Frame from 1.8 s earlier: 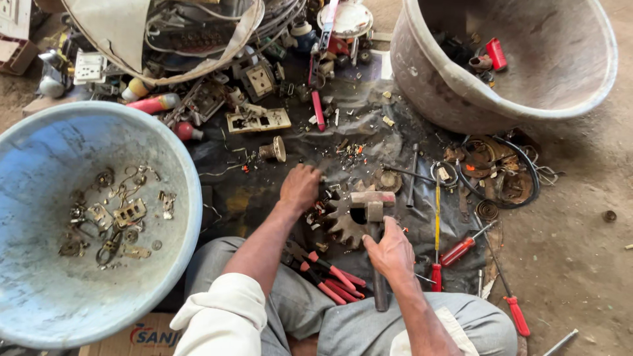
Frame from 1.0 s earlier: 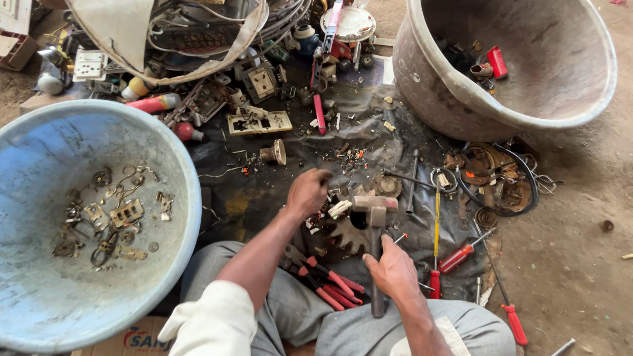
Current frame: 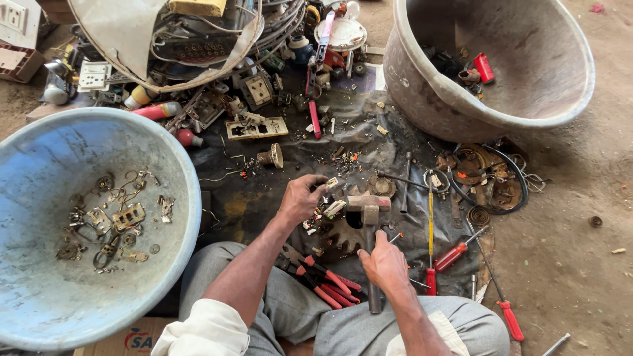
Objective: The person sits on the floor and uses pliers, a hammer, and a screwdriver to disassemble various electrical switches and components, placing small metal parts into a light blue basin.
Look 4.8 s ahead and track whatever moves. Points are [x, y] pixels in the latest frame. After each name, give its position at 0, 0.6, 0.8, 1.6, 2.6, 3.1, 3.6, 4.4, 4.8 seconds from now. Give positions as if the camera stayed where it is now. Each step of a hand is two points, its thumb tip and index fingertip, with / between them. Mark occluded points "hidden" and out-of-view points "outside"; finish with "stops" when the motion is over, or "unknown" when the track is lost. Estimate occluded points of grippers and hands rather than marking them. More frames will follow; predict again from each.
small metal switch part: [331, 184] [355, 209] [363, 220] [389, 191] [394, 191] [400, 190] [337, 209] [337, 210] [320, 197]
white rectangular switch piece: [334, 209] [334, 209] [334, 209] [334, 209] [315, 190] [280, 182] stops
left hand: [326, 186]/[326, 179] [345, 209]/[350, 202] [356, 221]/[360, 214] [315, 179]/[315, 170] [319, 194]/[313, 191] [334, 188]/[334, 179] [335, 213]/[334, 204] [332, 213]/[333, 206] [319, 201]/[317, 195]
right hand: [360, 251]/[379, 241] [368, 226]/[375, 210] [367, 227]/[367, 214] [384, 191]/[387, 180] [388, 184]/[392, 179] [409, 185]/[398, 186] [382, 232]/[393, 227] [362, 247]/[380, 230] [320, 266]/[322, 251]

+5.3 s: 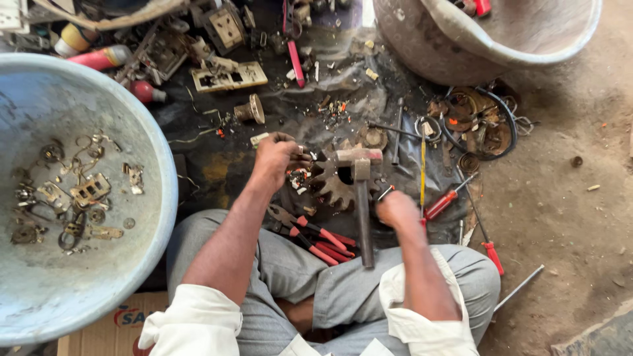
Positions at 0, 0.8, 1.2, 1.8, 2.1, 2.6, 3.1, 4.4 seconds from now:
small metal switch part: [300, 150] [313, 148] [316, 150] [318, 148] [318, 149] [319, 156] stops
small dark green screwdriver: [385, 196] [333, 165] [331, 166] [331, 166] [332, 167] [336, 173] [340, 170] [344, 175]
left hand: [296, 148]/[294, 140] [307, 144]/[312, 139] [310, 149]/[315, 144] [311, 148]/[315, 143] [313, 148]/[316, 144] [316, 155]/[319, 152] stops
right hand: [380, 212]/[390, 212] [335, 173]/[328, 167] [333, 173]/[326, 168] [333, 172]/[325, 166] [335, 172]/[328, 166] [334, 177]/[334, 163] [336, 174]/[340, 168] [339, 175]/[350, 174]

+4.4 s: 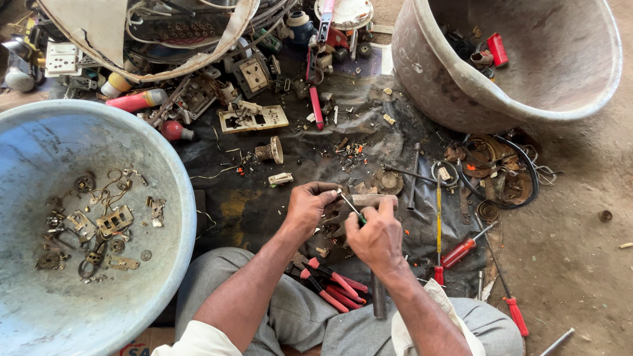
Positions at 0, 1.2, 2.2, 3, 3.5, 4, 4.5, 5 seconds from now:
small metal switch part: [338, 192] [340, 193] [348, 202] stops
small dark green screwdriver: [358, 215] [355, 210] [376, 205] [381, 202] [380, 203] [376, 204] [375, 206] [372, 216]
left hand: [334, 191]/[338, 188] [334, 189]/[337, 188] [342, 193]/[346, 196] [343, 198]/[346, 196] [348, 203]/[348, 200] stops
right hand: [353, 214]/[364, 214] [358, 206]/[371, 202] [359, 206]/[364, 195] [368, 199]/[365, 201] [367, 200]/[362, 202] [364, 200]/[358, 201] stops

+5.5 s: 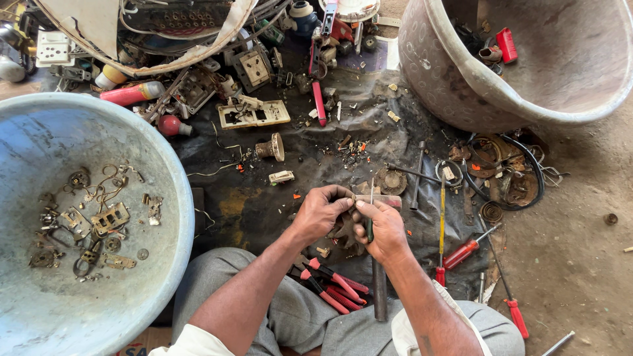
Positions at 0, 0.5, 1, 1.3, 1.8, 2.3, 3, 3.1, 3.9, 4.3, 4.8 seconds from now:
small dark green screwdriver: [370, 217] [368, 217] [372, 221] [371, 219] [369, 218] [365, 208] [367, 211] [364, 214] [366, 211] [359, 213] [346, 214]
right hand: [362, 203]/[358, 203] [359, 203]/[354, 205] [359, 207]/[358, 212] [367, 207]/[359, 210] [362, 203]/[357, 206] [360, 207]/[360, 209] [356, 205]/[360, 204] [355, 206]/[360, 206] [355, 204]/[358, 199] [354, 210]/[356, 201] [351, 214]/[351, 203]

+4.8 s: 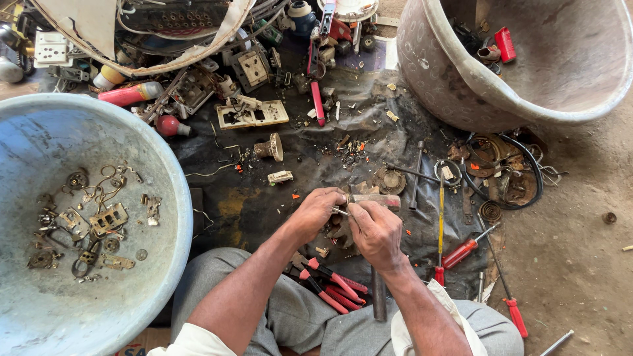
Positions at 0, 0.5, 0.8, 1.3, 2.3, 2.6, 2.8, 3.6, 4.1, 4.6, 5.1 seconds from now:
small metal switch part: [347, 199] [345, 201] [343, 201] [344, 204] [349, 203] [351, 203] [353, 199] [324, 188] [316, 174] [303, 159] [317, 169]
small dark green screwdriver: [345, 214] [344, 216] [346, 214] [370, 207] [368, 209] [369, 210] [370, 206] [336, 210] [328, 219] [319, 229] [309, 241]
red and black handled pliers: [319, 274] [319, 274] [319, 274] [319, 274] [319, 274] [319, 274] [319, 274] [319, 274] [319, 274] [324, 279] [335, 225]
left hand: [345, 197]/[347, 205] [340, 196]/[341, 204] [340, 198]/[340, 205] [342, 199]/[341, 206] [345, 204]/[347, 207] [346, 202]/[349, 205] [346, 201]/[347, 203] [321, 184]/[321, 181] [314, 174]/[315, 171] [300, 161]/[301, 155] [314, 167]/[316, 166]
right hand: [350, 214]/[350, 203] [351, 214]/[350, 204] [348, 216]/[352, 207] [351, 209]/[353, 202] [356, 210]/[355, 202] [356, 208]/[356, 200] [356, 205]/[358, 198] [339, 218]/[338, 207] [325, 272]/[331, 257] [333, 288]/[347, 280] [338, 257]/[331, 233]

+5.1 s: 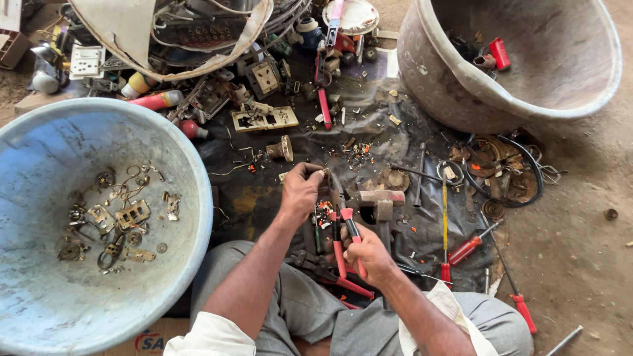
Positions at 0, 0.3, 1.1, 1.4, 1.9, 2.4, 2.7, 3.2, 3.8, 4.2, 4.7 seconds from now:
right hand: [346, 255]/[339, 233] [350, 256]/[337, 232] [345, 249]/[341, 241] [346, 242]/[343, 222] [347, 250]/[342, 233] [354, 237]/[355, 218] [355, 240]/[348, 216] [353, 235]/[352, 216] [368, 252]/[359, 236] [359, 242]/[354, 232] [343, 251]/[345, 237]

